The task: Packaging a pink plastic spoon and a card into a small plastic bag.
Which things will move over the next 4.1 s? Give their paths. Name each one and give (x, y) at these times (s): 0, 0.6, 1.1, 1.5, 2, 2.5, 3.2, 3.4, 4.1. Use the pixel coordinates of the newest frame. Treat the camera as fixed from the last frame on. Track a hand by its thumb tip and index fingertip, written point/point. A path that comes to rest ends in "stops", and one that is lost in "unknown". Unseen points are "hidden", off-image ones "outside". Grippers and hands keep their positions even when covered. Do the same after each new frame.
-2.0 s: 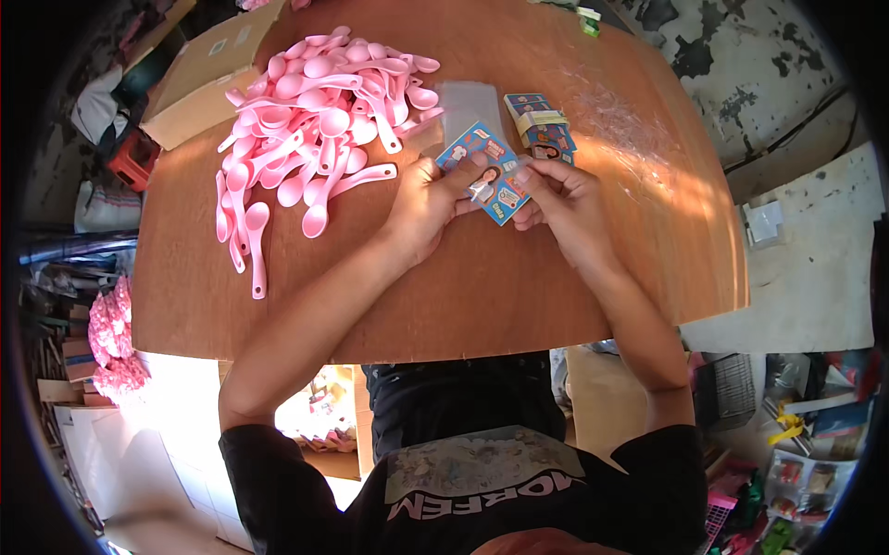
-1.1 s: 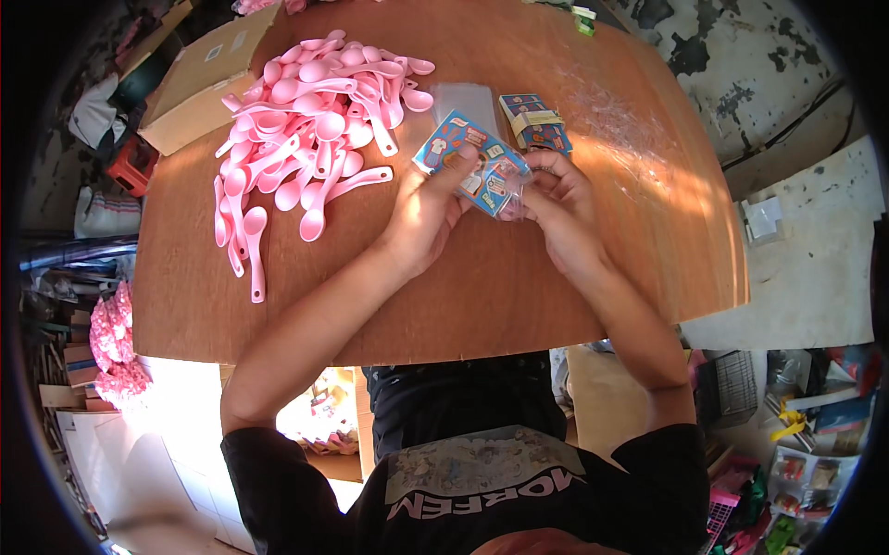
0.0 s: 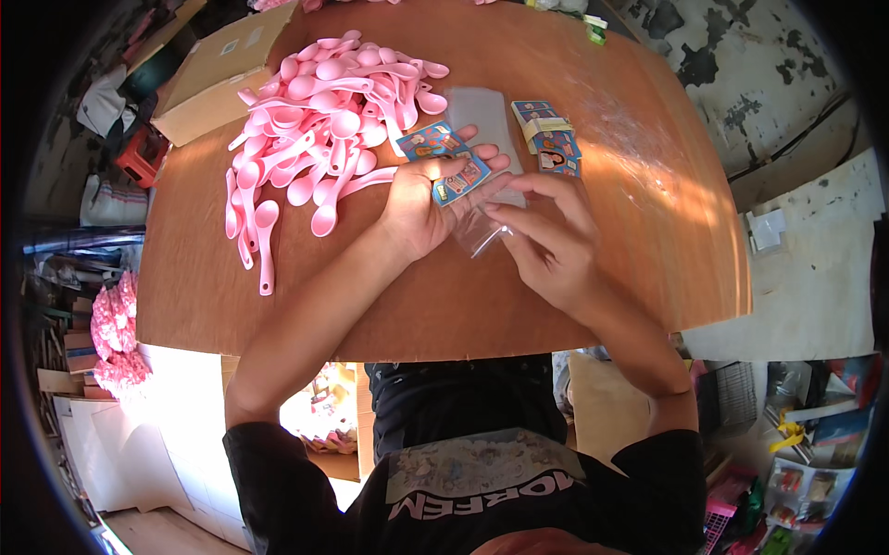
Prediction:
blue picture card with yellow back: (444, 161) (451, 160) (450, 160) (449, 159) (444, 157) (442, 156) (479, 224) (552, 208) (512, 314)
small clear plastic bag: (465, 198) (467, 203) (470, 204) (468, 201) (465, 198) (467, 199) (514, 238) (580, 193) (530, 274)
pink plastic spoon: (425, 100) (428, 100) (429, 95) (511, 80) (536, 282) (497, 250) (520, 229) (572, 197) (534, 276)
left hand: (463, 153)/(473, 132) (461, 132)/(478, 135) (462, 130)/(478, 136) (449, 121)/(475, 132) (432, 114)/(466, 131) (425, 112)/(460, 131) (466, 162)/(507, 185) (492, 173)/(536, 195) (537, 230)/(522, 188)
right hand: (507, 219)/(505, 194) (409, 88)/(417, 80) (423, 55)/(428, 59) (529, 82)/(526, 68) (564, 334)/(569, 300) (530, 297)/(528, 263) (578, 249)/(598, 216) (636, 167)/(639, 144) (570, 205)/(565, 195)

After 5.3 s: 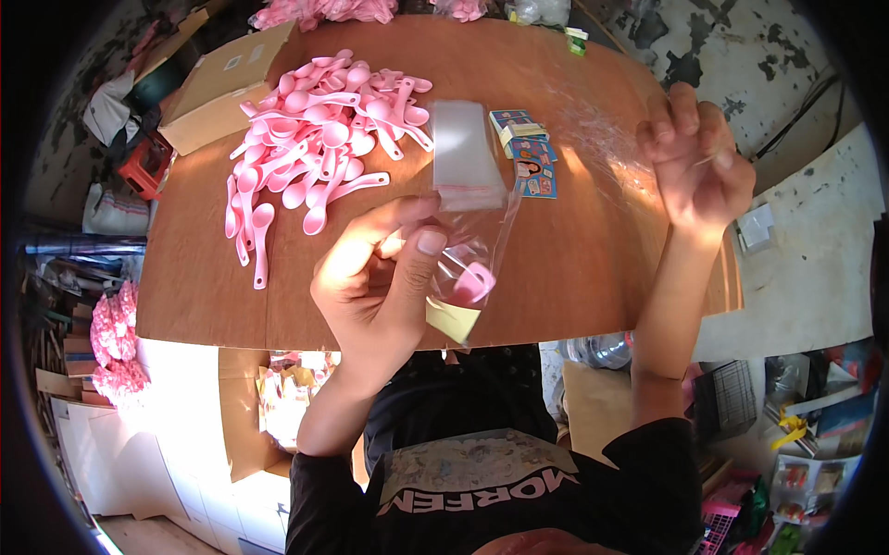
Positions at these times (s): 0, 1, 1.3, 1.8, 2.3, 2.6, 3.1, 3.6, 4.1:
blue picture card with yellow back: (450, 318) (461, 220) (464, 251) (462, 271) (467, 270) (453, 280) (440, 287) stops
small clear plastic bag: (468, 268) (462, 201) (466, 228) (464, 243) (468, 244) (453, 263) (441, 272) (438, 273) (432, 276)
pink plastic spoon: (468, 289) (473, 204) (480, 226) (475, 237) (479, 232) (466, 242) (454, 248) stops
left hand: (429, 239)/(421, 204) (485, 234)/(430, 147) (487, 251)/(454, 180) (429, 223)/(435, 205) (422, 217)/(417, 186) (417, 235)/(414, 215) (399, 244)/(412, 233) (397, 244)/(409, 232) (425, 284)/(413, 223)
right hand: (727, 150)/(706, 144) (492, 188)/(489, 179) (506, 195)/(496, 178) (491, 212)/(479, 209) (494, 210)/(483, 199) (485, 222)/(477, 215) (486, 235)/(468, 230) (481, 246)/(462, 238) (463, 270)/(456, 235)

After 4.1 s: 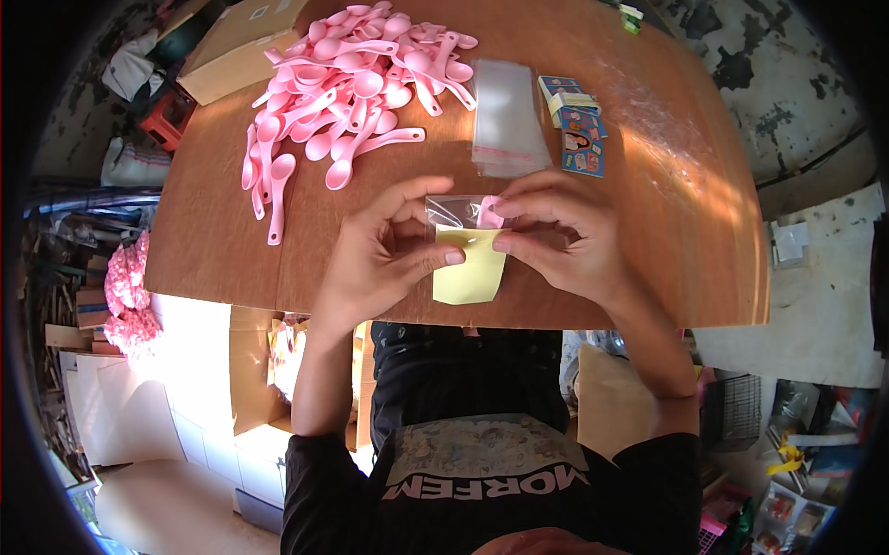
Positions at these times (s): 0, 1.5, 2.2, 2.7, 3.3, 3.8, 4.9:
left hand: (458, 254)/(450, 186) (386, 385)/(360, 375) (374, 372)/(367, 368) (357, 381)/(354, 376) (364, 369)/(358, 366) (290, 355)/(270, 349) (334, 332)/(338, 338)
right hand: (502, 244)/(500, 204) (531, 159)/(531, 148) (558, 219)/(558, 200) (558, 221)/(556, 208) (568, 221)/(564, 210) (467, 275)/(462, 255) (475, 283)/(468, 265)

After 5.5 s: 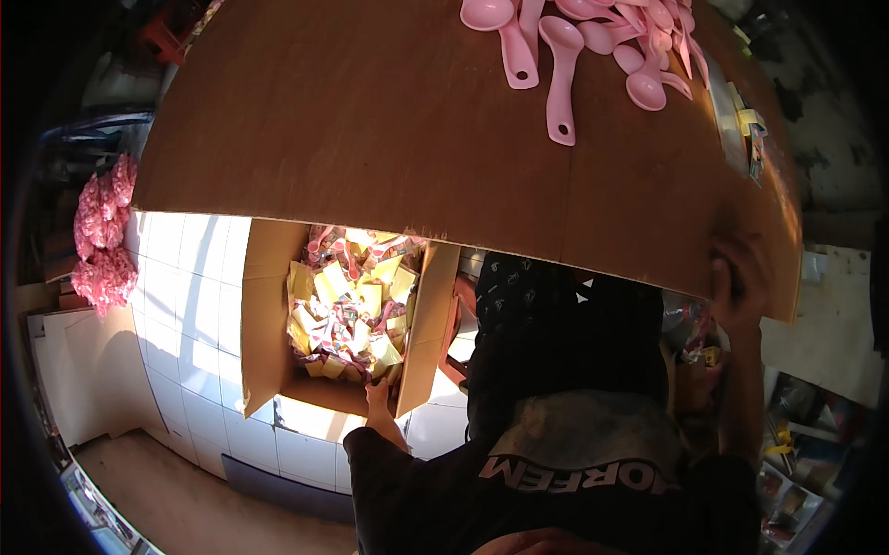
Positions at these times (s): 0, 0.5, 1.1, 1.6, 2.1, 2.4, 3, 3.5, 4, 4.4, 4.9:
small clear plastic bag: hidden hidden hidden hidden hidden hidden hidden (761, 125) (732, 112) (743, 112) (759, 122)
left hand: (388, 375)/(370, 373) (395, 361)/(375, 361) (363, 311)/(340, 301) (400, 293)/(374, 300) (415, 324)/(393, 310) (411, 321)/(385, 312) (413, 295)/(399, 276) (664, 398)/(682, 367) (755, 126)/(752, 119) (717, 127)/(725, 125) (708, 140)/(730, 134)
right hand: (726, 260)/(722, 244) (731, 252)/(728, 233) (662, 310)/(689, 258) (674, 303)/(698, 266) (673, 289)/(693, 262) (668, 292)/(678, 274) (743, 296)/(752, 281) (769, 179)/(768, 167) (724, 137)/(718, 131) (720, 133)/(712, 128) (772, 140)/(767, 134)

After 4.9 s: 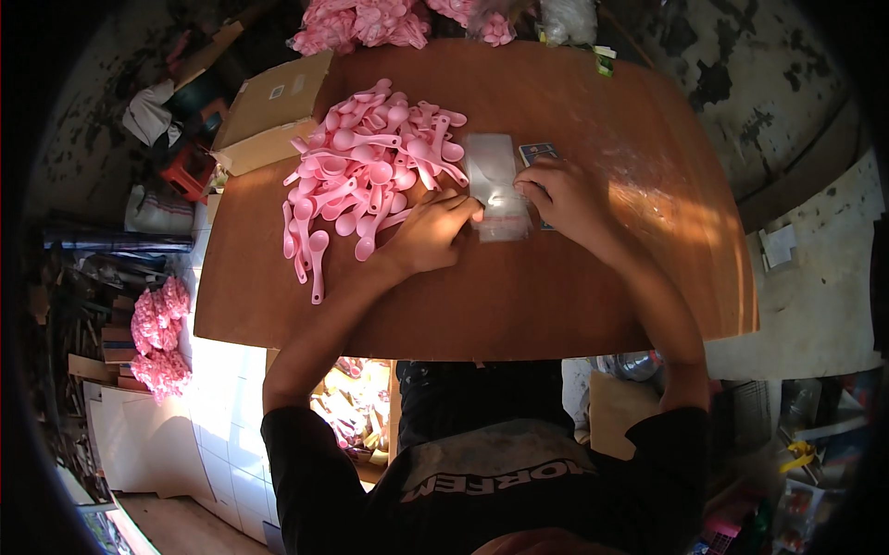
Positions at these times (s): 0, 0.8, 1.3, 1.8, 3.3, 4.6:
small clear plastic bag: (495, 187) (493, 216) (486, 219) (474, 213) (452, 229) (338, 286)
blue picture card with yellow back: hidden (556, 204) (556, 197) (564, 186) (464, 227) (305, 277)
left hand: (458, 233)/(475, 215) (479, 237)/(475, 225) (468, 229)/(467, 210) (454, 223)/(448, 202) (487, 300)/(449, 237) (311, 274)/(311, 237)
right hand: (523, 189)/(522, 185) (565, 220)/(555, 189) (561, 209)/(554, 180) (601, 196)/(600, 187) (509, 266)/(497, 250) (426, 229)/(432, 216)

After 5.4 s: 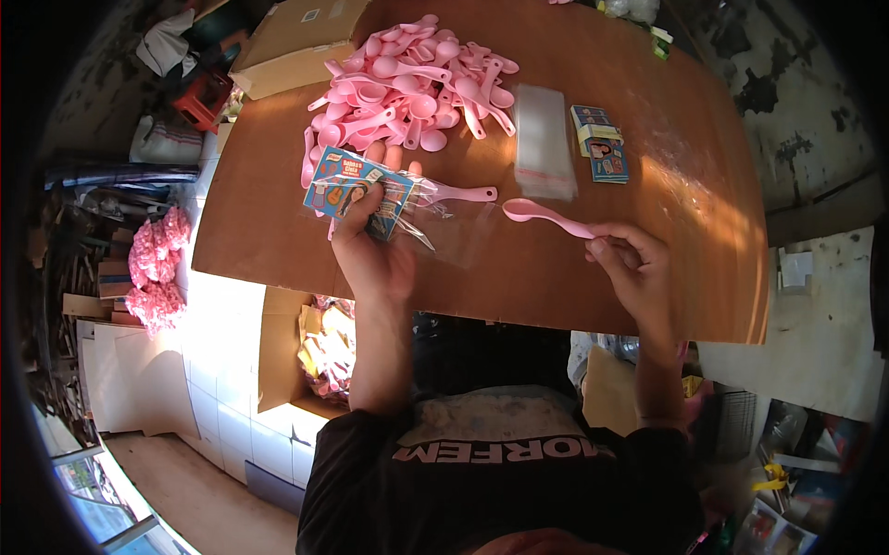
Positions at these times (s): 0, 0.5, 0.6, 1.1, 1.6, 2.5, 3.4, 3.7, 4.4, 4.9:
small clear plastic bag: (403, 211) (405, 206) (397, 203) (408, 208) (432, 204) (457, 205) (444, 219) (433, 213) (473, 214) (567, 224)
blue picture card with yellow back: (358, 191) (370, 192) (368, 192) (375, 196) (398, 192) (407, 185) (397, 197) (384, 196) (427, 193) (546, 204)
pink plastic spoon: (550, 218) (532, 240) (525, 236) (523, 246) (533, 249) (584, 305) (544, 311) (575, 261) (515, 227) (576, 219)
left hand: (373, 188)/(362, 152) (383, 188)/(377, 153) (382, 188)/(375, 152) (388, 195)/(381, 156) (408, 192)/(394, 143) (395, 178)/(422, 143) (405, 177)/(407, 161) (375, 174)/(389, 158) (458, 188)/(451, 163) (552, 190)/(567, 184)
right hand: (595, 243)/(591, 228) (576, 274)/(577, 256) (569, 273)/(570, 254) (568, 281)/(570, 263) (575, 283)/(579, 265) (592, 244)/(579, 245) (576, 266)/(568, 251) (614, 280)/(623, 257) (555, 271)/(561, 247) (621, 238)/(634, 228)

